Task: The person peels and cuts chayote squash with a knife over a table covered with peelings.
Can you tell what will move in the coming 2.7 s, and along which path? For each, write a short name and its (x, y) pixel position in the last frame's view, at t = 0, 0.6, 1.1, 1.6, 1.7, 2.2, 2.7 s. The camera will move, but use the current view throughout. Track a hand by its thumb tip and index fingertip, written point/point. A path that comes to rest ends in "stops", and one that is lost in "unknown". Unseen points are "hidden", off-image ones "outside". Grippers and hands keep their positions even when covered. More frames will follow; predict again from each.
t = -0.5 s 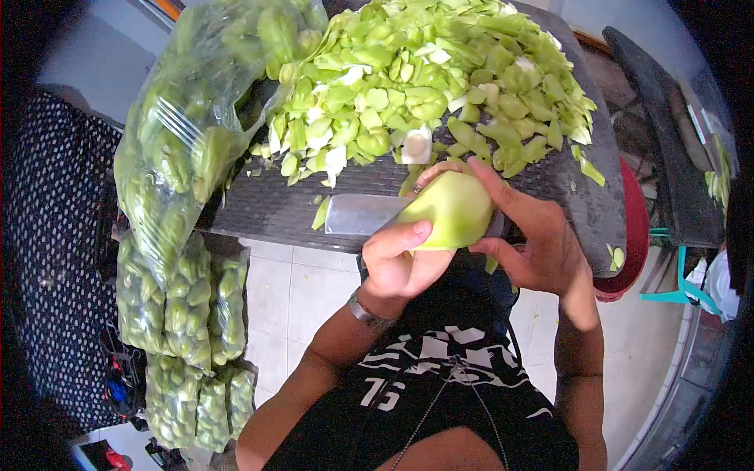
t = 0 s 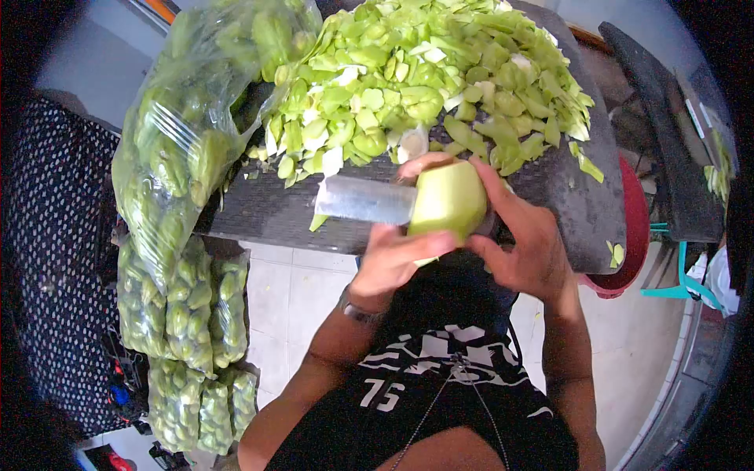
large knife with black handle: (401, 205) (497, 138) (545, 114) (473, 180) (499, 156) (489, 161) (510, 167)
peeled chayote half: (438, 221) (410, 181) (424, 192) (449, 246) (450, 243) (390, 145) (357, 147)
peeled chayote half: (452, 195) (469, 132) (475, 158) stops
left hand: (457, 229)/(443, 151) (405, 149)/(428, 145) (444, 187)/(449, 182) (447, 279)/(466, 266) (460, 276)/(471, 250) (387, 154)/(376, 131) (333, 119)/(362, 114)
right hand: (468, 244)/(481, 155) (512, 162)/(523, 132) (556, 157)/(570, 150) (494, 209)/(521, 191) (518, 185)/(539, 187) (508, 196)/(509, 204) (504, 204)/(488, 211)

